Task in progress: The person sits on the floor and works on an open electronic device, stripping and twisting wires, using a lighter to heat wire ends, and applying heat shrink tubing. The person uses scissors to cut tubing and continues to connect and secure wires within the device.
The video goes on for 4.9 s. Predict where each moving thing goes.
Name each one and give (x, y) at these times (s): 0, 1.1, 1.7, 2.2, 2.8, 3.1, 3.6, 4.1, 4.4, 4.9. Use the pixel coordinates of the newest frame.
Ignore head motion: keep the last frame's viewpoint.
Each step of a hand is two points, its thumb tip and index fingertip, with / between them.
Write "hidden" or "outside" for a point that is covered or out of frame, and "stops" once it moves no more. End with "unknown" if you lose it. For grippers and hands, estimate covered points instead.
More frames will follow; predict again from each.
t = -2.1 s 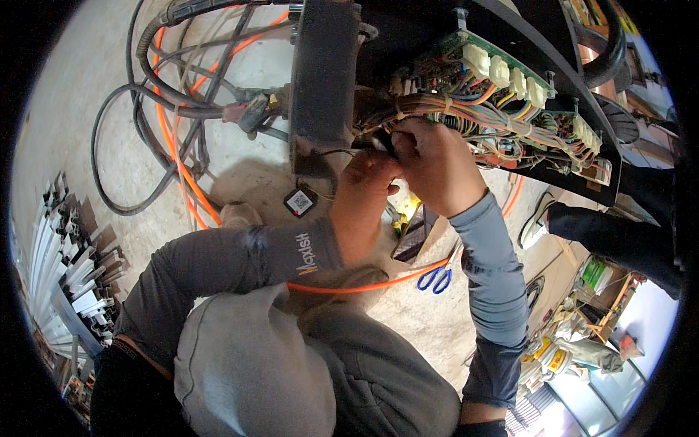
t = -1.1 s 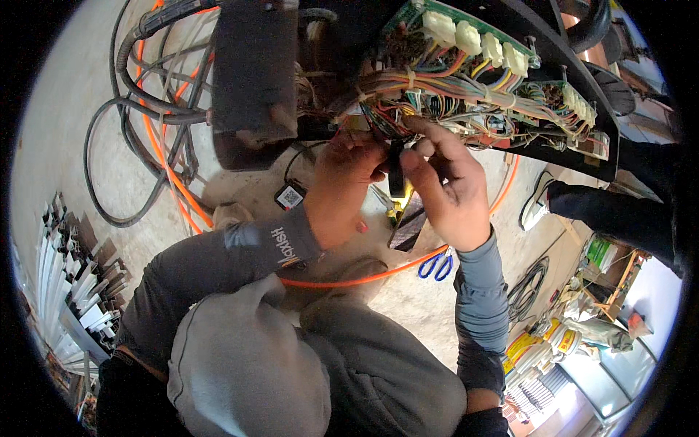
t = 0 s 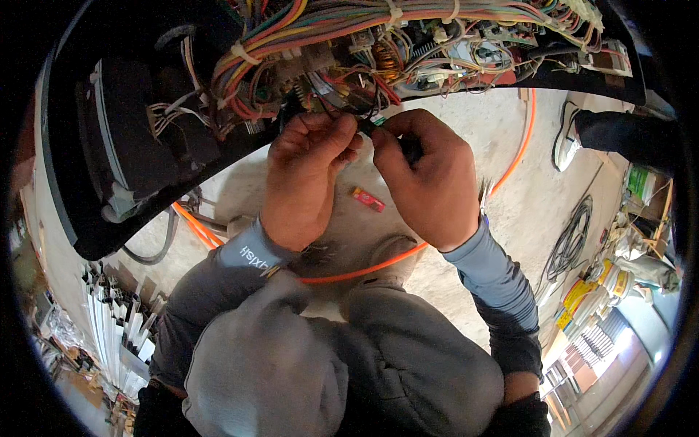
black electrical tape roll: (406, 147) hidden (350, 108) (340, 102) (380, 140) hidden hidden hidden hidden hidden
thin black spliced wires: (352, 116) (354, 109) (338, 106) (339, 113) (363, 108) (365, 119) (356, 127) (351, 113) (357, 107) hidden
left hand: (341, 122)/(346, 118) (343, 127)/(358, 122) (349, 127)/(367, 122) (358, 149)/(370, 128) (349, 120)/(355, 110) (357, 125)/(359, 115) (333, 116)/(343, 114) (322, 103)/(337, 104) (322, 106)/(343, 105) (326, 112)/(331, 99)
right hand: (385, 137)/(390, 134) (367, 119)/(364, 104) (375, 121)/(373, 100) (373, 128)/(361, 85) (388, 149)/(400, 140) (377, 134)/(379, 128) (363, 143)/(371, 129) (364, 129)/(358, 112) (373, 126)/(364, 128) (370, 121)/(377, 83)

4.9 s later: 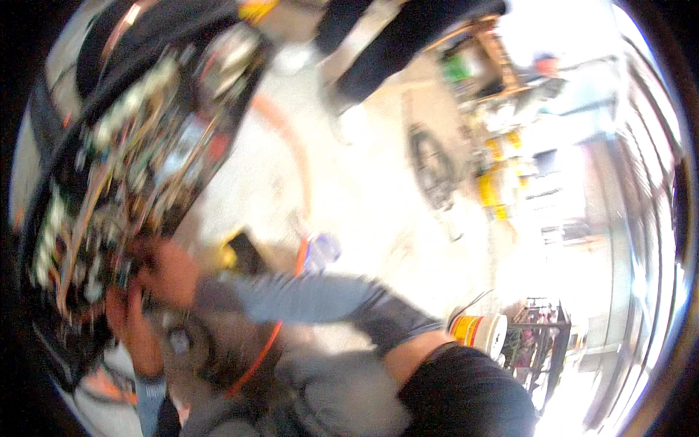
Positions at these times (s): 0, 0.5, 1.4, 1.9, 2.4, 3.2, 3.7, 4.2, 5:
black electrical tape roll: hidden hidden hidden (150, 302) (140, 308) (140, 281) (145, 283) (140, 288) (151, 310)
left hand: (131, 286)/(130, 273) (146, 281)/(128, 264) (139, 293)/(144, 281) (138, 309)/(139, 298) (122, 300)/(145, 297) (156, 324)/(128, 311) (153, 292)/(144, 275) (147, 286)/(138, 274) (170, 303)/(141, 292)
right hand: (145, 276)/(133, 248) (138, 270)/(132, 255) (155, 263)/(145, 251) (154, 270)/(148, 263) (149, 275)/(145, 273) (147, 269)/(142, 255) (150, 271)/(147, 264) (151, 270)/(143, 263) (150, 276)/(146, 269)

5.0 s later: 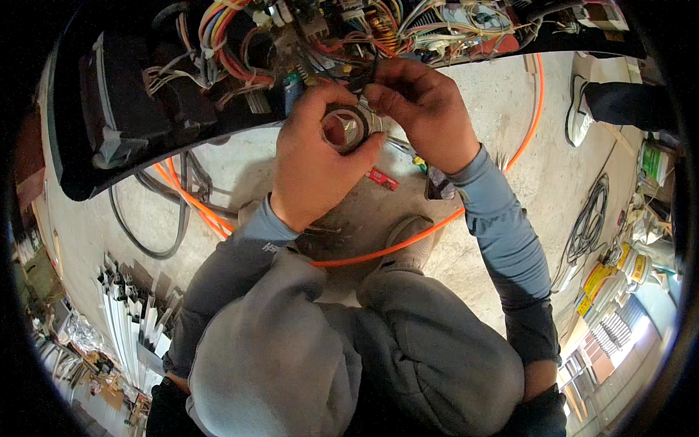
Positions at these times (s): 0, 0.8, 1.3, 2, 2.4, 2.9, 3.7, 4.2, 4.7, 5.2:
black electrical tape roll: (345, 127) (364, 136) (365, 133) (350, 111) (356, 113) (360, 97) (367, 75) (350, 58) (331, 104) (351, 114)
thin black spliced wires: (365, 85) (365, 85) (369, 88) (361, 85) (363, 89) (367, 80) (375, 66) (363, 71) (334, 76) (342, 86)
left hand: (377, 138)/(350, 100) (347, 111)/(350, 98) (360, 101)/(354, 93) (351, 96)/(347, 84) (355, 100)/(353, 89) (350, 91)/(358, 74) (361, 71)/(342, 70) (335, 70)/(327, 59) (318, 78)/(322, 69) (326, 87)/(336, 95)
right hand: (375, 93)/(373, 83) (375, 103)/(370, 84) (379, 101)/(374, 87) (367, 110)/(363, 95) (365, 110)/(359, 93) (364, 101)/(362, 75) (374, 89)/(376, 72) (366, 83)/(373, 72) (354, 83)/(359, 77) (366, 110)/(373, 100)

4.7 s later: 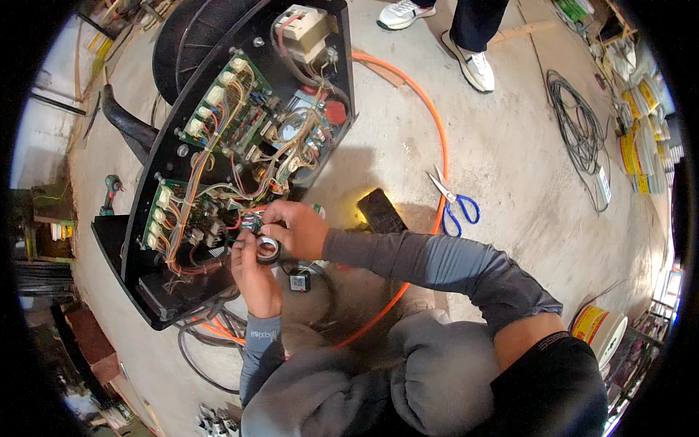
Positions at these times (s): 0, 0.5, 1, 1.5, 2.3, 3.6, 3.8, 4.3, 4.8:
black electrical tape roll: (265, 249) (277, 248) (260, 228) hidden hidden hidden hidden hidden (274, 213)
thin black spliced wires: (256, 233) (261, 237) hidden hidden hidden hidden hidden hidden (271, 232)
left hand: (247, 241)/(251, 231) (256, 242)/(267, 241) (259, 234)/(270, 232) (268, 234)/(268, 221) (266, 233)/(273, 233) (245, 234)/(248, 220) (249, 232)/(253, 217) (270, 235)/(266, 222) (275, 242)/(280, 237)
right hand: (267, 230)/(269, 223) (278, 243)/(281, 233) (280, 260)/(282, 249) (282, 224)/(284, 222) (281, 222)/(281, 216) (273, 237)/(271, 222) (270, 244)/(267, 223) (281, 237)/(277, 219) (288, 225)/(285, 212)

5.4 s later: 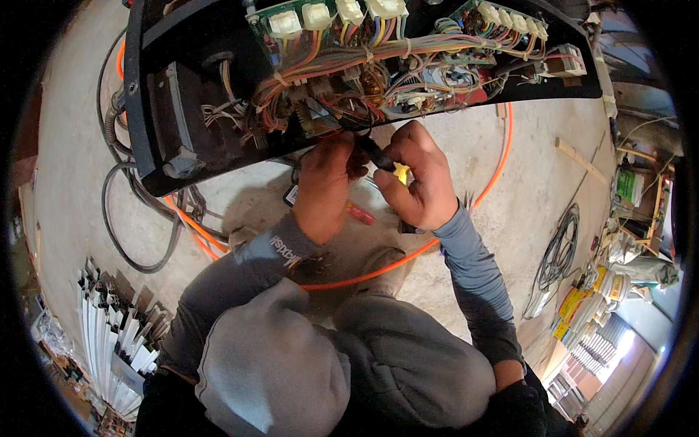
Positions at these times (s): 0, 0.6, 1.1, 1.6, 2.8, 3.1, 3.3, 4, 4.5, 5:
black electrical tape roll: (377, 154) (371, 153) hidden hidden (333, 160) (352, 157) (349, 155) (343, 150) hidden hidden
left hand: (355, 146)/(362, 142) (354, 137)/(362, 141) (334, 133)/(343, 136) (337, 128)/(341, 130) (340, 167)/(312, 133) (349, 174)/(342, 160) (357, 143)/(355, 129) (346, 140)/(346, 127) (345, 141)/(341, 134) (341, 142)/(341, 136)
right hand: (387, 170)/(391, 160) (372, 168)/(388, 174) (367, 150)/(370, 136) (363, 138)/(363, 130) (360, 134)/(368, 124) (370, 131)/(376, 124) (370, 133)/(375, 124) (365, 144)/(354, 138) (367, 134)/(364, 125) (383, 127)/(387, 114)

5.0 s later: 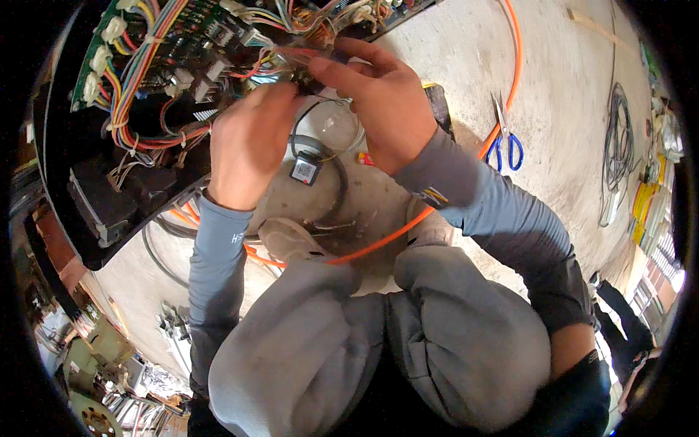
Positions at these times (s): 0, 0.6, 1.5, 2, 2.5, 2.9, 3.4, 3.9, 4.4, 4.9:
blue-handled scissors: (503, 135) (503, 135) (503, 135) (503, 135) (503, 135) (507, 138) (509, 140) (370, 167) (339, 151) (499, 171)
thin black spliced wires: (304, 81) (313, 81) (301, 92) (285, 92) (295, 111) (308, 110) (324, 103) (330, 102) (328, 99) (334, 85)
left hand: (293, 103)/(290, 97) (296, 96)/(296, 83) (303, 100)/(297, 94) (284, 118)/(282, 88) (295, 131)/(288, 118) (291, 128)/(297, 126) (297, 126)/(302, 127) (297, 127)/(300, 127) (303, 130)/(302, 130) (288, 188)/(278, 183)
right hand: (318, 64)/(332, 47) (322, 127)/(335, 80) (317, 160)/(309, 133) (302, 112)/(309, 101) (301, 109)/(309, 100) (473, 121)/(477, 99) (512, 154)/(521, 130) (409, 218)/(386, 150) (375, 187)/(363, 133) (491, 186)/(508, 167)

